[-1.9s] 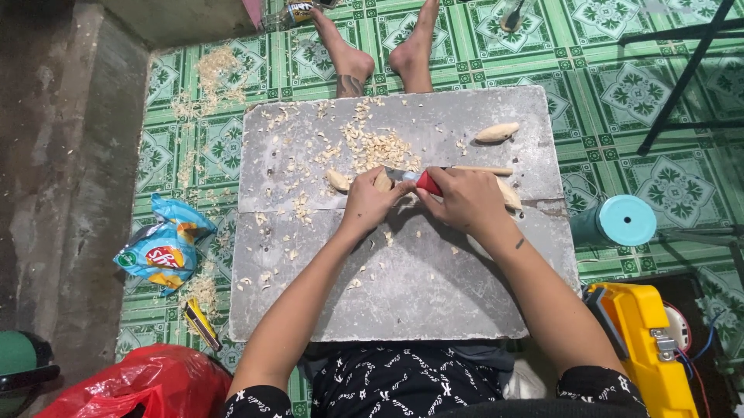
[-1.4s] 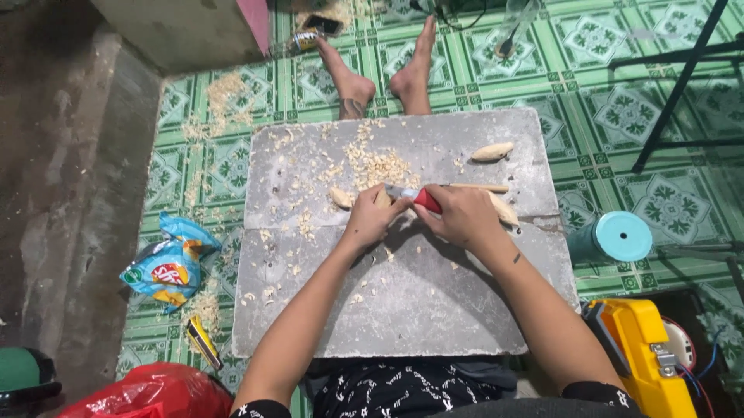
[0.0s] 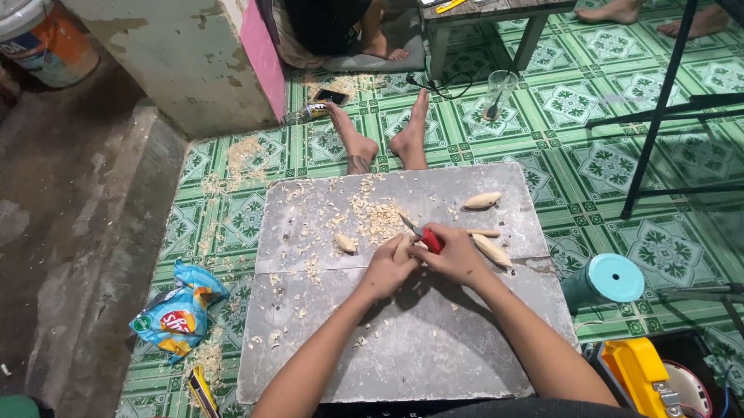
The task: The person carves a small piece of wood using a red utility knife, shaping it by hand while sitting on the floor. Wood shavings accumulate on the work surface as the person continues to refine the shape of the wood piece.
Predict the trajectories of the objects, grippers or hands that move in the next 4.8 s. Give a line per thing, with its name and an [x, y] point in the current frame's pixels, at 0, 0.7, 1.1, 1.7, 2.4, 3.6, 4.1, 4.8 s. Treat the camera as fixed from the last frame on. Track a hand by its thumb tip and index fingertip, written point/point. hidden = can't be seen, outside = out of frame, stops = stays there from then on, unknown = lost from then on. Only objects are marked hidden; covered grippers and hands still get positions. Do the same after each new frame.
red utility knife: [427, 238] [438, 235] [445, 227] [445, 228] [454, 226] [427, 240] [421, 248] [419, 245]
small carved wood piece: [402, 250] [407, 247] [408, 245] [408, 245] [402, 243] [390, 249] stops
left hand: [419, 266]/[414, 254] [415, 258]/[407, 248] [419, 257]/[412, 243] [412, 253]/[408, 240] [412, 258]/[406, 242] [406, 245]/[402, 242] [416, 254]/[404, 253] [418, 250]/[399, 261]
right hand: [411, 251]/[423, 242] [417, 240]/[418, 243] [418, 237]/[423, 239] [419, 239]/[421, 236] [430, 232]/[430, 228] [423, 254]/[419, 234] [419, 259]/[417, 243] [420, 259]/[423, 239]

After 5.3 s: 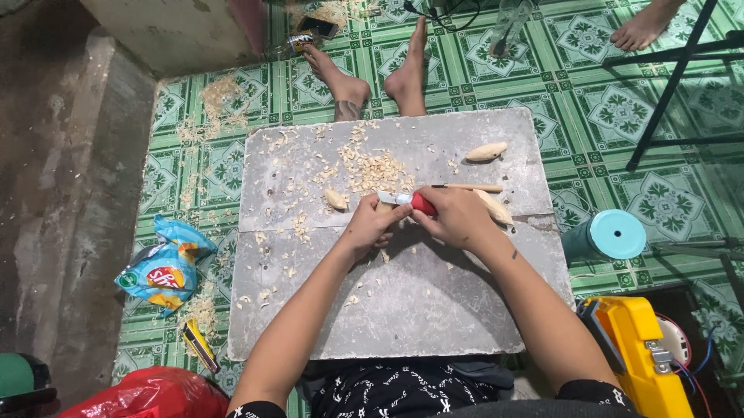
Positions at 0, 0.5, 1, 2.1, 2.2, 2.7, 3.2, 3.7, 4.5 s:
red utility knife: [418, 202] [419, 206] [422, 205] [425, 197] [423, 199] [421, 198] [432, 189] stops
small carved wood piece: [384, 209] [383, 211] [386, 209] [398, 210] stops
left hand: [412, 206]/[399, 215] [411, 208]/[394, 221] [417, 206]/[401, 214] [416, 225]/[413, 214] [419, 222]/[413, 214] [415, 227]/[414, 212] [418, 223]/[409, 209] stops
right hand: [416, 216]/[419, 201] [410, 213]/[413, 217] [412, 219]/[416, 215] [414, 207]/[417, 196] [415, 211]/[421, 200] [415, 212]/[416, 194] [416, 197]/[414, 198] [410, 199]/[414, 203] [411, 203]/[410, 196]

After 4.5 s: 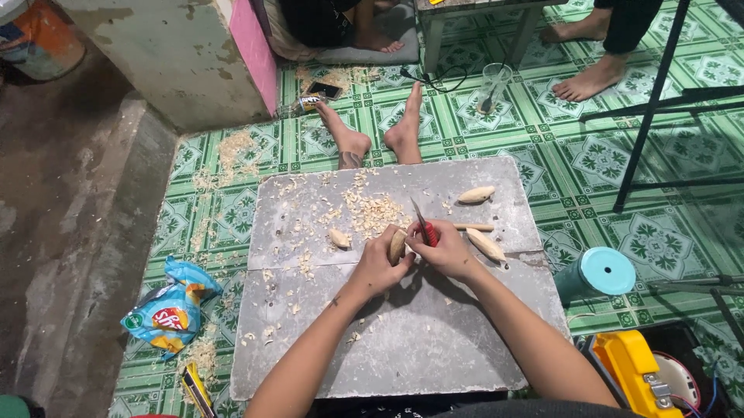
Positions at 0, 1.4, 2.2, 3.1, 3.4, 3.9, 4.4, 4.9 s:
red utility knife: [427, 231] [411, 260] [424, 232] stops
small carved wood piece: [396, 245] [395, 250] [380, 246] [393, 245] stops
left hand: [413, 258]/[406, 243] [411, 257]/[414, 257] [397, 244]/[397, 240] [405, 254]/[401, 247] stops
right hand: [408, 242]/[407, 236] [415, 258]/[410, 245] [415, 241]/[416, 232] [405, 241]/[409, 237] stops

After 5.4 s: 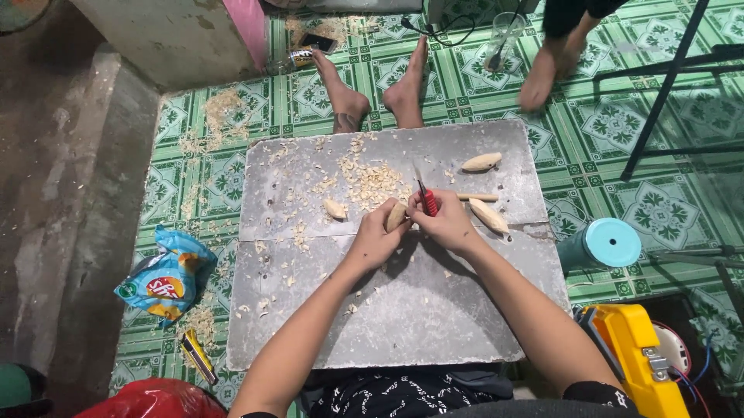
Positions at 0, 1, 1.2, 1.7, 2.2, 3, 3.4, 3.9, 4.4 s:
red utility knife: [428, 201] [415, 208] [414, 216] [416, 221] [417, 222] [417, 221] [415, 215] stops
small carved wood piece: [395, 216] [384, 214] [382, 216] [390, 212] [390, 213] [387, 214] [383, 212] [376, 213] [374, 209]
left hand: [410, 225]/[406, 219] [408, 214]/[401, 211] [408, 221]/[399, 218] [412, 228]/[400, 225] [413, 233]/[397, 230] [421, 232]/[394, 234] [416, 228]/[387, 233] [411, 221]/[382, 227] [415, 218]/[385, 223]
right hand: [408, 214]/[408, 212] [409, 222]/[413, 209] [409, 227]/[408, 212] [411, 232]/[409, 217] [410, 235]/[407, 218] [415, 234]/[404, 209] [417, 230]/[411, 205] stops

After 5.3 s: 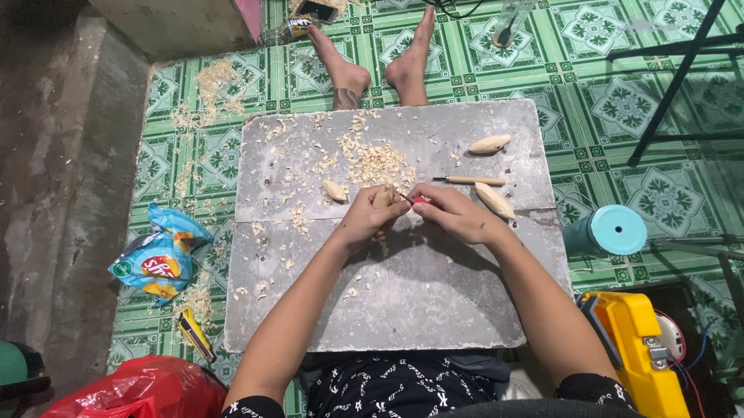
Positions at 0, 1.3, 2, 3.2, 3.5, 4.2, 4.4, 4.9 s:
red utility knife: [417, 202] [415, 199] [416, 198] [438, 185] [431, 183] [450, 168] [447, 170] [423, 189]
small carved wood piece: [384, 199] [384, 199] [390, 201] [390, 197] [399, 196] [397, 197] [395, 195] [386, 191]
left hand: [411, 201]/[394, 209] [416, 203]/[401, 208] [418, 208]/[397, 217] [414, 204]/[399, 210] [412, 213]/[410, 196] [413, 200]/[408, 198] [405, 189]/[407, 201] [396, 172]/[402, 189]
right hand: [413, 202]/[411, 211] [416, 199]/[420, 215] [422, 189]/[430, 213] [412, 203]/[414, 193] [410, 195]/[416, 187] [423, 175]/[426, 178] [426, 177]/[425, 176] [395, 205]/[399, 193]

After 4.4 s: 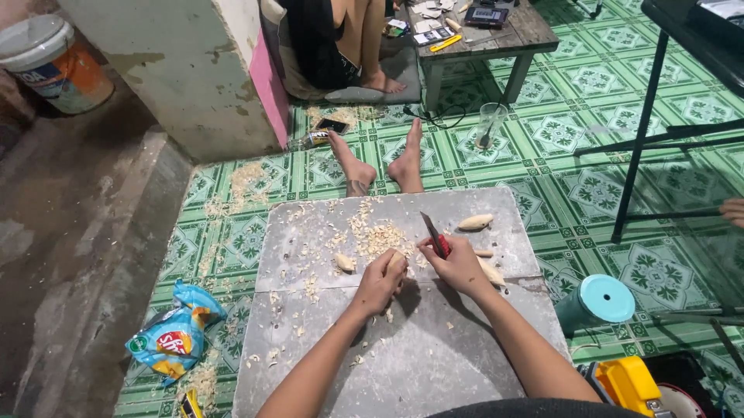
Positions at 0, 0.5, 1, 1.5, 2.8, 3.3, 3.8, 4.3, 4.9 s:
red utility knife: [439, 243] [419, 259] [428, 248] stops
small carved wood piece: [395, 265] [387, 260] [394, 256] [399, 253] stops
left hand: [404, 259]/[406, 270] [395, 244]/[401, 258] [387, 244]/[390, 239] [380, 237]/[387, 236] [383, 243]/[383, 244] [386, 248]/[381, 255] [390, 254]/[385, 254] [391, 261]/[387, 260] [388, 261]/[386, 257]
right hand: [422, 248]/[421, 248] [396, 274]/[399, 263] [405, 264]/[412, 254] [408, 259]/[417, 250] [409, 263]/[420, 250] [412, 259]/[423, 249] stops

